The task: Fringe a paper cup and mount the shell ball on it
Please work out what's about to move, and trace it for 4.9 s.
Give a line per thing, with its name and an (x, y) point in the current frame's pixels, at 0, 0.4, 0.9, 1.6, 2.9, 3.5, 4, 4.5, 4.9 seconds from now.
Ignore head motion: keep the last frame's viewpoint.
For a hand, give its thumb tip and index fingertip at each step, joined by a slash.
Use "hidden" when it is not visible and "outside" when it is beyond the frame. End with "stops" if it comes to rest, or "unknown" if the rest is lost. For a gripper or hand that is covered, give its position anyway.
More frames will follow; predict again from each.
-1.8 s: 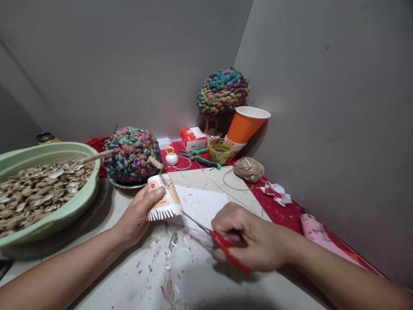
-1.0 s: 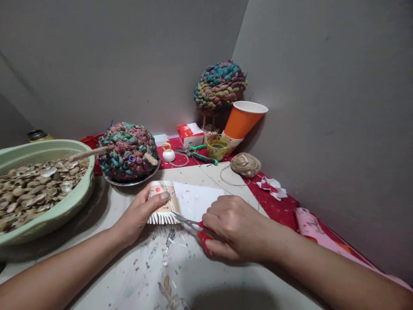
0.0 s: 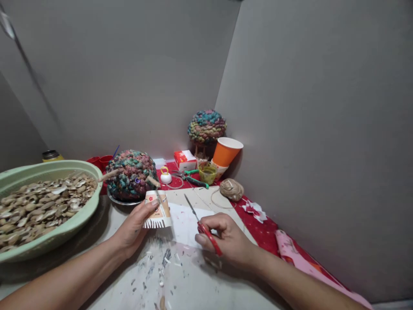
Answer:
fringed paper cup: (158, 209) (157, 210) (169, 221) (177, 219) (168, 212) (173, 216) (171, 215) (173, 214) (178, 218)
red-handled scissors: (201, 225) (195, 221) (212, 212) (243, 202) (227, 211) stops
left hand: (160, 201)/(167, 200) (157, 202)/(159, 196) (169, 214)/(169, 198) (186, 233)/(177, 205) (177, 228)/(171, 203) (179, 232)/(175, 204) (179, 231)/(169, 199) (179, 225)/(172, 201) (182, 230)/(178, 205)
right hand: (193, 237)/(217, 241) (195, 221)/(192, 245) (214, 211)/(198, 225) (247, 201)/(219, 211) (231, 213)/(208, 228) (228, 214)/(206, 231) (226, 216)/(206, 233) (228, 215)/(208, 234) (231, 216)/(206, 233)

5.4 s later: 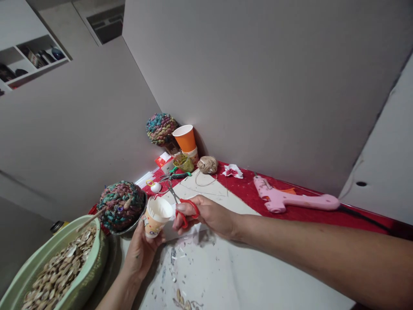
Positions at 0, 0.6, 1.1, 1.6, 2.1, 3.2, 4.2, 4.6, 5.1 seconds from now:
fringed paper cup: (157, 217) (156, 228) (145, 232) (144, 228) (152, 237) (148, 235) stops
red-handled scissors: (179, 202) (176, 228) (179, 230) (179, 231) (181, 237) (179, 243) stops
left hand: (144, 218)/(154, 214) (144, 219)/(149, 216) (147, 222)/(150, 218) (147, 223)/(148, 219) (135, 218)/(142, 216) (128, 228)/(134, 219) (130, 230)/(135, 219) (129, 232)/(135, 219) (129, 233)/(133, 220)
right hand: (175, 207)/(178, 231) (172, 235)/(184, 267) (174, 237)/(194, 269) (176, 239)/(196, 267) (176, 249)/(203, 271) (176, 258)/(204, 267) (176, 259)/(203, 261) (175, 259)/(201, 257) (178, 260)/(201, 257)

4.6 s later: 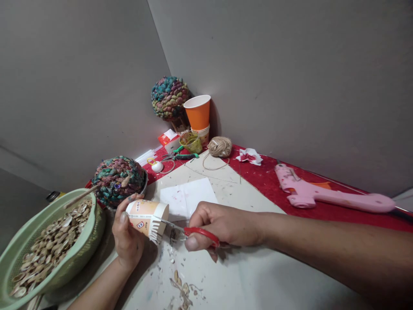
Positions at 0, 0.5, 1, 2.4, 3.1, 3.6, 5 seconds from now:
fringed paper cup: (147, 220) (146, 220) (147, 222) (149, 205) (150, 206) stops
left hand: (124, 213)/(131, 199) (124, 215)/(130, 200) (125, 215)/(131, 200) (141, 201)/(145, 194) (143, 204)/(146, 199) (144, 204)/(147, 200) (143, 210)/(141, 190)
right hand: (182, 256)/(211, 251) (184, 256)/(210, 251) (185, 265)/(213, 254) (187, 262)/(211, 242) (184, 260)/(210, 242) (184, 255)/(211, 242) (179, 271)/(214, 246)

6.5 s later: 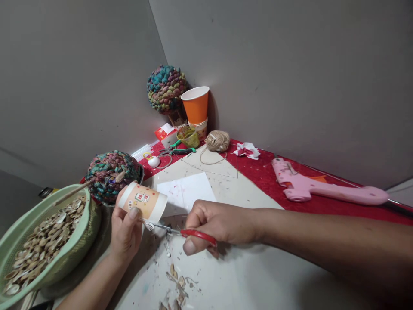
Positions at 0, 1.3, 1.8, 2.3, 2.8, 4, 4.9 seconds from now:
fringed paper cup: (143, 203) (140, 206) (149, 207) (145, 207) (142, 207) (142, 211) (145, 212)
red-handled scissors: (181, 232) (182, 229) (184, 225) (183, 219) (187, 222) (182, 228) (183, 230)
left hand: (134, 206)/(131, 185) (134, 211)/(122, 190) (138, 200)/(146, 188) (137, 196)/(144, 191) (134, 197)/(139, 191) (133, 203)/(132, 191) (136, 203)/(139, 194)
right hand: (181, 260)/(209, 250) (188, 249)/(213, 241) (186, 246)/(212, 244) (184, 241)/(209, 242) (190, 240)/(212, 228) (181, 249)/(210, 247) (183, 251)/(210, 249)

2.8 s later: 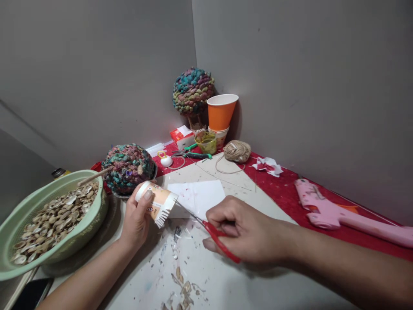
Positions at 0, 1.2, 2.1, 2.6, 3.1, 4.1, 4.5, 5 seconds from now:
fringed paper cup: (157, 202) (157, 206) (160, 208) (160, 208) (162, 210) (164, 211) (166, 213) (160, 212)
red-handled scissors: (206, 226) (201, 231) (202, 233) (202, 234) (202, 235) (202, 238) (203, 241) (204, 245)
left hand: (152, 190)/(154, 185) (150, 196)/(148, 184) (153, 197)/(155, 189) (153, 197)/(154, 188) (155, 200)/(155, 190) (155, 203)/(158, 188) (157, 206)/(159, 190) (150, 203)/(152, 187)
right hand: (208, 245)/(234, 237) (202, 252)/(228, 255) (203, 254)/(228, 258) (204, 254)/(229, 258) (203, 260)/(229, 258) (204, 261)/(229, 262) (207, 265)/(234, 261) (210, 284)/(240, 258)

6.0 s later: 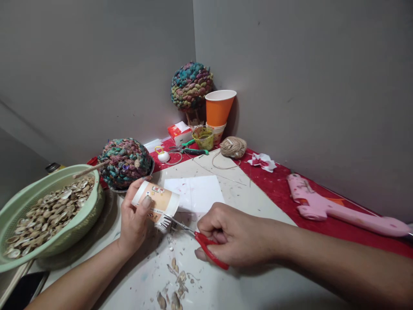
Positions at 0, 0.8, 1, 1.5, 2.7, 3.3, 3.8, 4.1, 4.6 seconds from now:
left hand: (147, 197)/(146, 181) (148, 197)/(148, 182) (149, 196)/(150, 182) (149, 196)/(150, 182) (147, 197)/(148, 181) (152, 192)/(155, 179) (154, 202)/(157, 179) (154, 198)/(156, 180) (152, 200)/(151, 180)
right hand: (205, 256)/(227, 248) (207, 253)/(227, 248) (207, 252)/(228, 246) (210, 252)/(228, 248) (204, 264)/(231, 255) (201, 261)/(230, 251) (202, 268)/(230, 255) (198, 269)/(229, 255) (198, 261)/(229, 252)

